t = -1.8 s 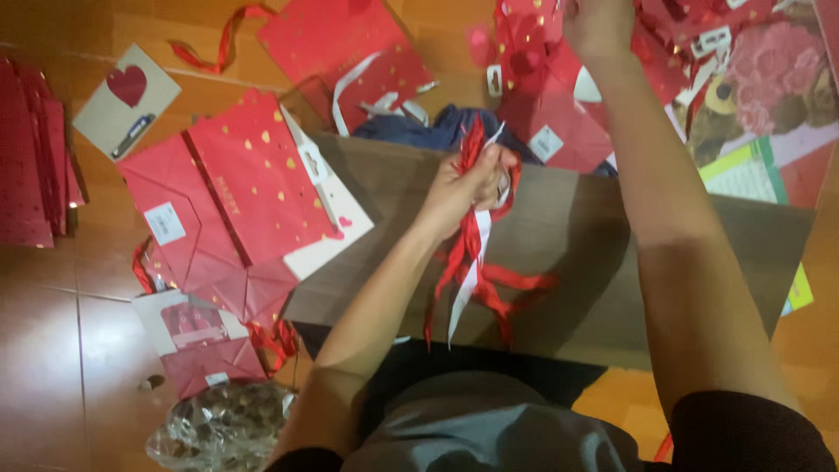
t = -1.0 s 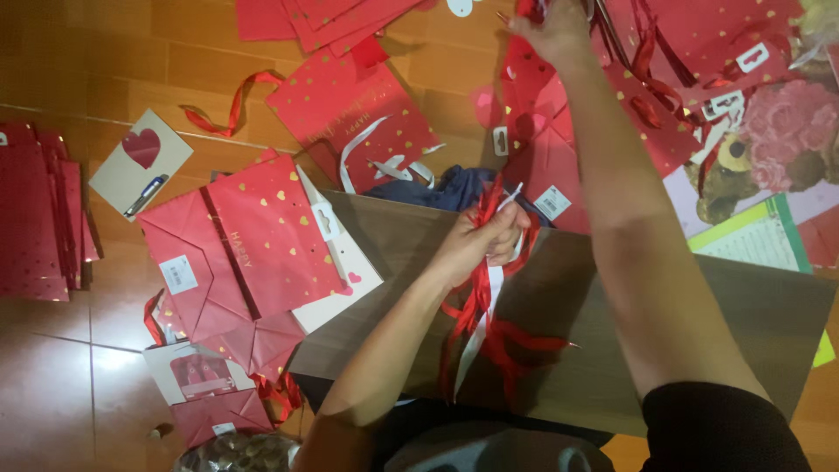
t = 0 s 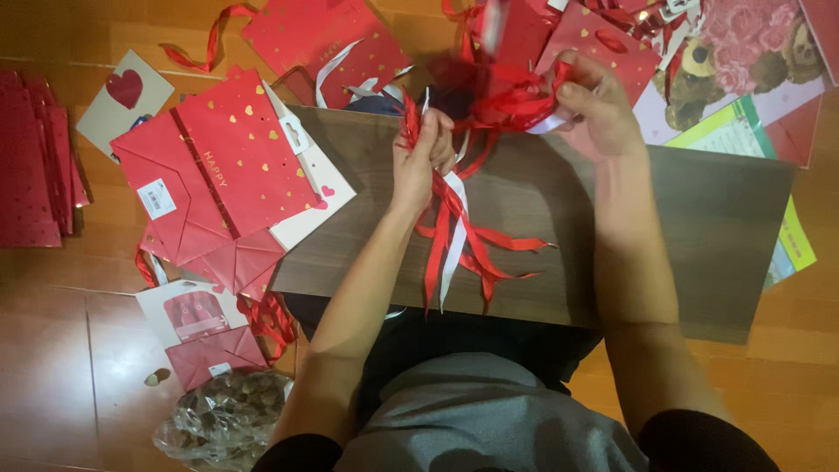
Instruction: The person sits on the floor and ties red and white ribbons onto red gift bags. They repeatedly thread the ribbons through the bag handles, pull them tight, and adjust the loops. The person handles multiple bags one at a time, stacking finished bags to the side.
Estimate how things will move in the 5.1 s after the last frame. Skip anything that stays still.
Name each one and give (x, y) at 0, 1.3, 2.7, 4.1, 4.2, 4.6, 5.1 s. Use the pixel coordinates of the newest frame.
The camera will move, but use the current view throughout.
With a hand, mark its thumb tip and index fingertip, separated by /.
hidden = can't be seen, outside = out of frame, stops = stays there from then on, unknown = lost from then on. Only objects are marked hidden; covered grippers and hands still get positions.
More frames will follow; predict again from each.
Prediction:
small tangle of red and white ribbons: (522, 102) (505, 120) (502, 133) (468, 156) (470, 159) (473, 174) hidden
left hand: (429, 114)/(447, 129) (413, 99)/(437, 84) (433, 108)/(453, 100) (435, 120)/(451, 108) (444, 131)/(456, 102) (410, 96)/(428, 96) (431, 109)/(449, 98)
right hand: (567, 94)/(558, 83) (517, 76)/(520, 91) (511, 99)/(502, 99) (469, 132)/(478, 127) (474, 132)/(477, 139) (500, 191)/(494, 204) (482, 133)/(460, 112)

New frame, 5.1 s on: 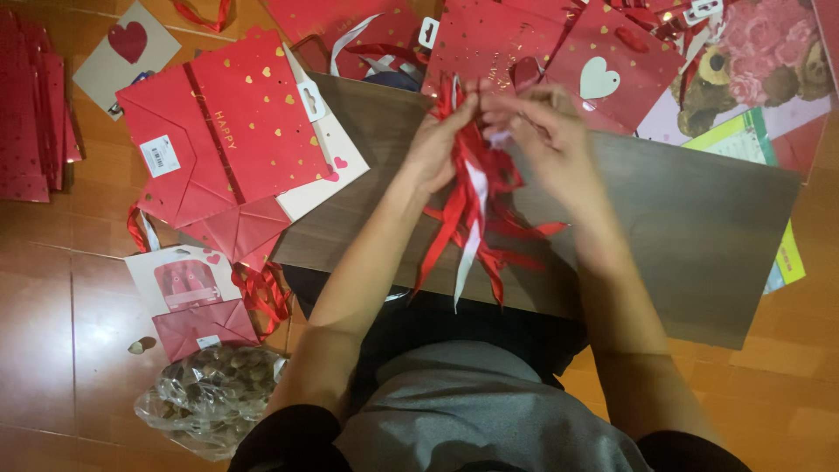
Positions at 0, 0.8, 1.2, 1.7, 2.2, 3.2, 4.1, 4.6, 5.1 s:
bundle of red and white ribbons: (472, 181) (452, 177) (446, 170) (439, 177) (447, 183) (492, 150) (432, 165) (513, 189) (466, 175)
red HAPPY gift bag with gold hearts: (496, 45) (496, 45) (496, 45) (496, 45) (501, 26) (471, 113) (476, 103) (465, 103) (478, 101)
left hand: (464, 94)/(481, 84) (427, 83)/(443, 100) (420, 81)/(434, 101) (425, 79)/(432, 106) (439, 87)/(458, 93) (514, 121)/(540, 90) (541, 142)/(532, 122) (565, 149)/(565, 140) (530, 138)/(543, 112)
right hand: (518, 121)/(498, 97) (428, 73)/(429, 73) (410, 36)/(407, 36) (441, 30)/(436, 22) (448, 73)/(432, 53) (546, 166)/(535, 162) (545, 158)/(554, 141) (541, 165)/(551, 142) (552, 151)/(582, 104)

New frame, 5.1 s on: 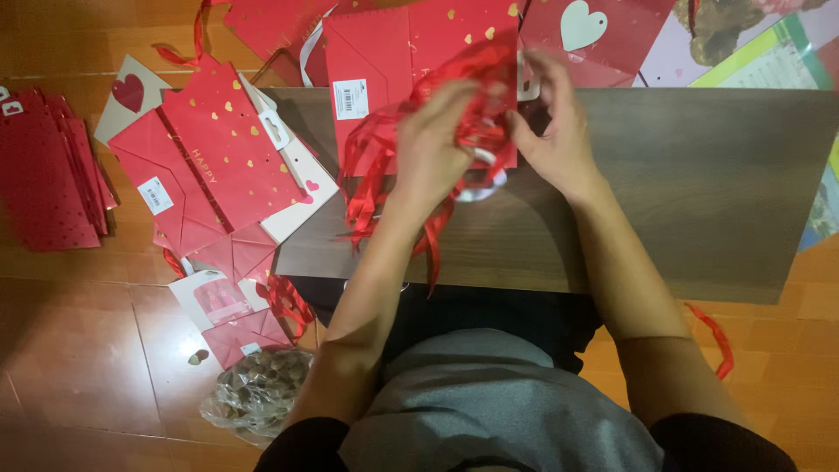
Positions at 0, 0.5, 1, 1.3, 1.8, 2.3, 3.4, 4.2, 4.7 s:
bundle of red and white ribbons: (413, 164) (421, 175) (427, 181) (426, 181) (425, 182) (425, 182) (427, 184) (429, 176) (429, 176)
left hand: (474, 111)/(477, 83) (478, 129)/(480, 103) (488, 124)/(478, 107) (487, 120)/(477, 98) (489, 113)/(484, 100) (482, 125)/(473, 90) (473, 108)/(479, 111) (486, 97)/(483, 76) (486, 106)/(481, 79)
right hand: (512, 116)/(532, 58) (525, 107)/(544, 43) (538, 94)/(538, 55) (524, 101)/(529, 78) (510, 119)/(513, 105) (512, 113)/(516, 104) (516, 108)/(520, 93) (545, 105)/(516, 90) (508, 106)/(511, 87)

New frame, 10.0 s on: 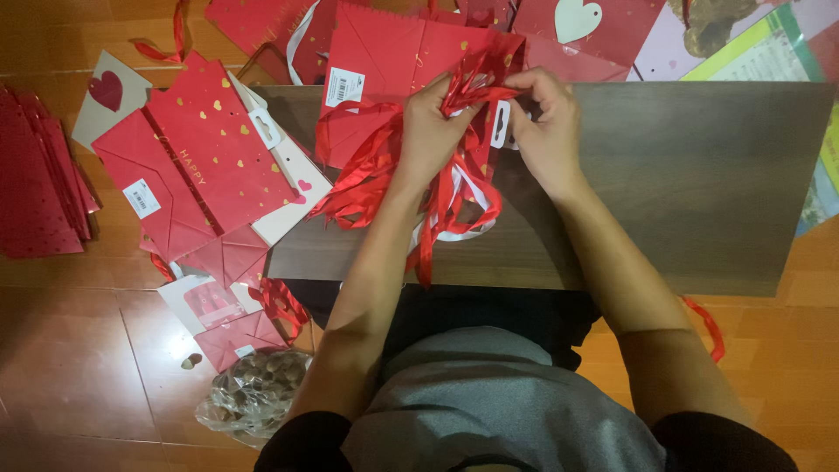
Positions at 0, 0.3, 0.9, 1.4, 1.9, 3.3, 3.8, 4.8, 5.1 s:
bundle of red and white ribbons: (426, 177) (425, 178) (430, 174) (432, 171) (437, 172) (414, 167) (369, 199) (375, 237) (379, 238)
red HAPPY gift bag with gold hearts: (416, 92) (417, 92) (422, 90) (424, 90) (425, 92) (411, 90) (473, 37) (396, 130) (404, 125)
left hand: (478, 104)/(478, 78) (477, 99)/(484, 71) (476, 98)/(482, 78) (471, 92)/(479, 77) (472, 95)/(479, 72) (459, 88)/(449, 69) (399, 128)/(377, 119) (430, 199)/(414, 178) (437, 199)/(422, 171)
right hand: (503, 96)/(508, 85) (502, 95)/(512, 88) (511, 102)/(517, 96) (509, 103)/(511, 98) (494, 105)/(500, 103) (504, 98)/(497, 105) (607, 72)/(585, 37) (498, 103)/(494, 112) (517, 99)/(508, 92)

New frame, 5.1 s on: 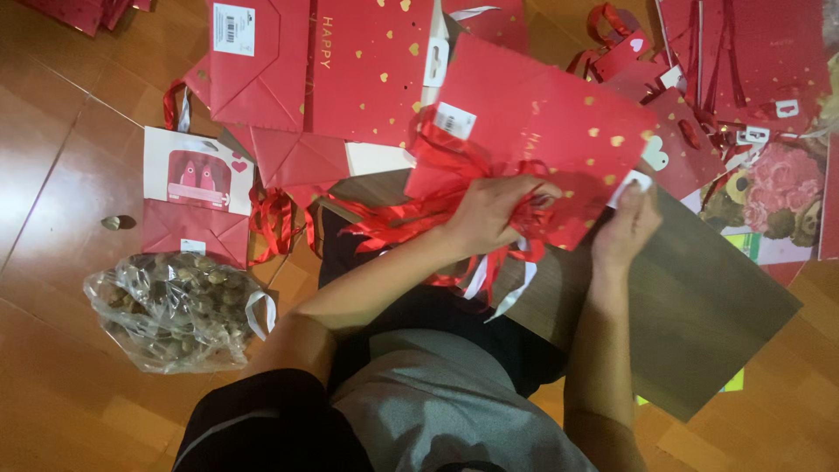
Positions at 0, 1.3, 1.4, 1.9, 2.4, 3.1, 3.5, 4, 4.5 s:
bundle of red and white ribbons: (459, 220) (510, 212) (533, 210) (556, 224) (541, 219) (531, 212) (547, 179) stops
red HAPPY gift bag with gold hearts: (531, 142) (378, 82) stops
single red ribbon: hidden hidden hidden (576, 76) (576, 76) (576, 76) (545, 76) (544, 31) (502, 80)
left hand: (537, 220)/(550, 191) (579, 135)/(583, 123) (584, 123)/(594, 117) (599, 146)/(614, 139) (581, 131)/(597, 139) (585, 101)/(594, 126) (598, 92)/(605, 114) (612, 93)/(617, 110) (631, 100)/(627, 117)
right hand: (634, 186)/(617, 175) (594, 152)/(572, 113) (639, 171)/(593, 122) (600, 182)/(621, 158) (756, 240)/(734, 235) (625, 95)/(623, 95) (580, 69)/(572, 52) (573, 38)/(570, 38) (507, 65)/(492, 26)

